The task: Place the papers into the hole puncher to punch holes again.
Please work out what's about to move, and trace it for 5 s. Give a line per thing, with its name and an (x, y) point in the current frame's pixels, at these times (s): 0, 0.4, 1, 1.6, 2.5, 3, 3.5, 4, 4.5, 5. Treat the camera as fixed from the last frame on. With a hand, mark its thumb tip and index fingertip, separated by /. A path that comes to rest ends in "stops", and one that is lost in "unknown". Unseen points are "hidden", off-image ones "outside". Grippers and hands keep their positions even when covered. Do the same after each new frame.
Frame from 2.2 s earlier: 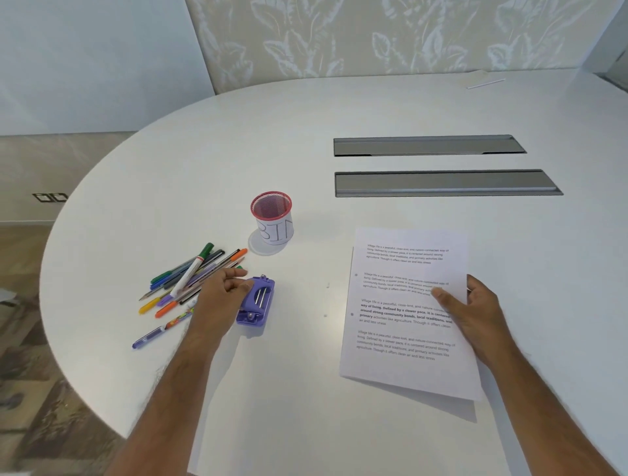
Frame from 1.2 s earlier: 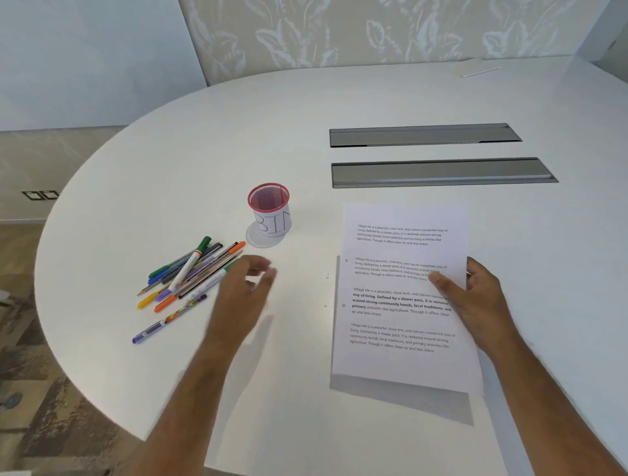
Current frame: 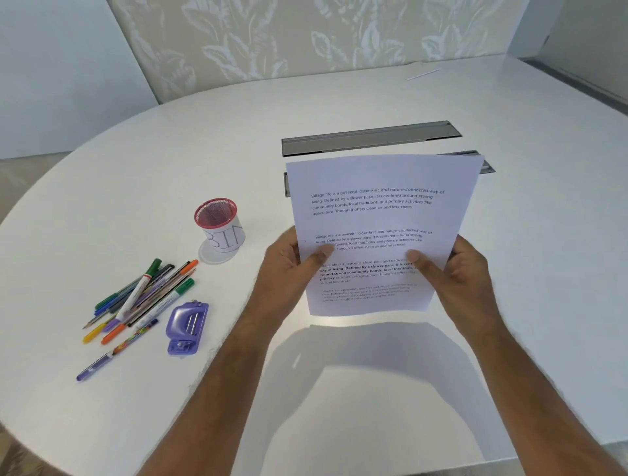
printed white paper sheets: (376, 238) (342, 225) (321, 243) (335, 253) (339, 272) (338, 253) (338, 254) (338, 222) (354, 255) (343, 233)
left hand: (328, 248)/(326, 230) (290, 192)/(258, 144) (262, 223)/(260, 221) (269, 251)/(265, 240) (262, 269)/(250, 256) (253, 243)/(241, 232) (314, 239)/(307, 247) (294, 224)/(290, 222) (320, 275)/(320, 262) (270, 217)/(210, 173)
right hand: (413, 253)/(416, 236) (393, 221)/(398, 222) (394, 231)/(410, 231) (411, 245)/(410, 226) (402, 263)/(403, 245) (396, 240)/(401, 224) (384, 238)/(387, 219) (402, 226)/(403, 209) (392, 261)/(389, 247) (394, 230)/(392, 215)

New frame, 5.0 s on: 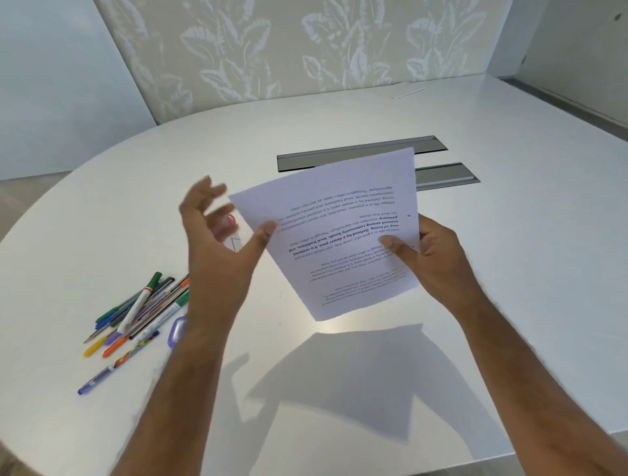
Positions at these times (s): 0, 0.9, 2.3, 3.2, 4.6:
printed white paper sheets: (339, 238) (307, 258) (312, 253) (323, 244) (412, 316)
left hand: (270, 225)/(214, 186) (258, 243)/(254, 236) (261, 273)/(253, 260) (280, 281)/(270, 260) (359, 305)/(357, 290)
right hand: (385, 235)/(383, 222) (385, 236)/(397, 227) (388, 251)/(392, 245) (366, 257)/(368, 241) (433, 276)/(438, 270)

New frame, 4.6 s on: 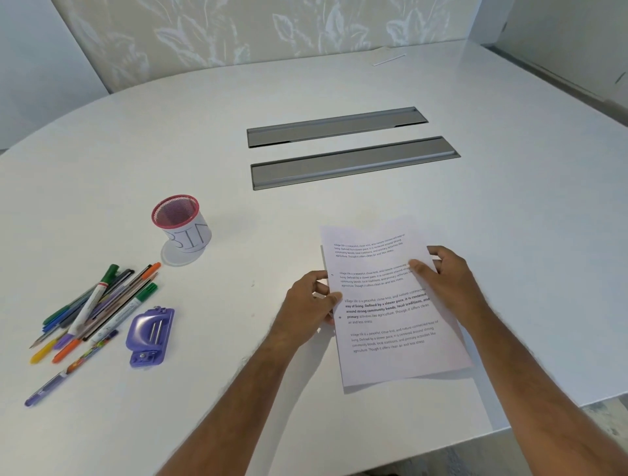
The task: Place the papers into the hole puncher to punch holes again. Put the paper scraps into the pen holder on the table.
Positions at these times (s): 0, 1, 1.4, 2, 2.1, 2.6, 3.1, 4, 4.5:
printed white paper sheets: (391, 302) (340, 304) stops
tiny paper scrap: hidden hidden (250, 285) (250, 285) (249, 287) (252, 272) (257, 261) (201, 226) (169, 187)
tiny paper scrap: hidden hidden (249, 316) (249, 316) (249, 316) (248, 314) (234, 301) (174, 236) (147, 193)
left hand: (336, 293)/(334, 277) (270, 293)/(273, 289) (238, 308)/(240, 308) (251, 313)/(248, 314) (251, 312)/(249, 315) (250, 310)/(247, 312) (233, 300)/(233, 304) (183, 242)/(173, 237) (152, 196)/(150, 193)
right hand: (412, 260)/(418, 253) (346, 275)/(347, 271) (279, 277)/(280, 277) (247, 284)/(253, 281) (248, 283)/(253, 283) (254, 269)/(258, 273) (257, 261)/(262, 266) (204, 229)/(206, 225) (177, 188)/(175, 189)

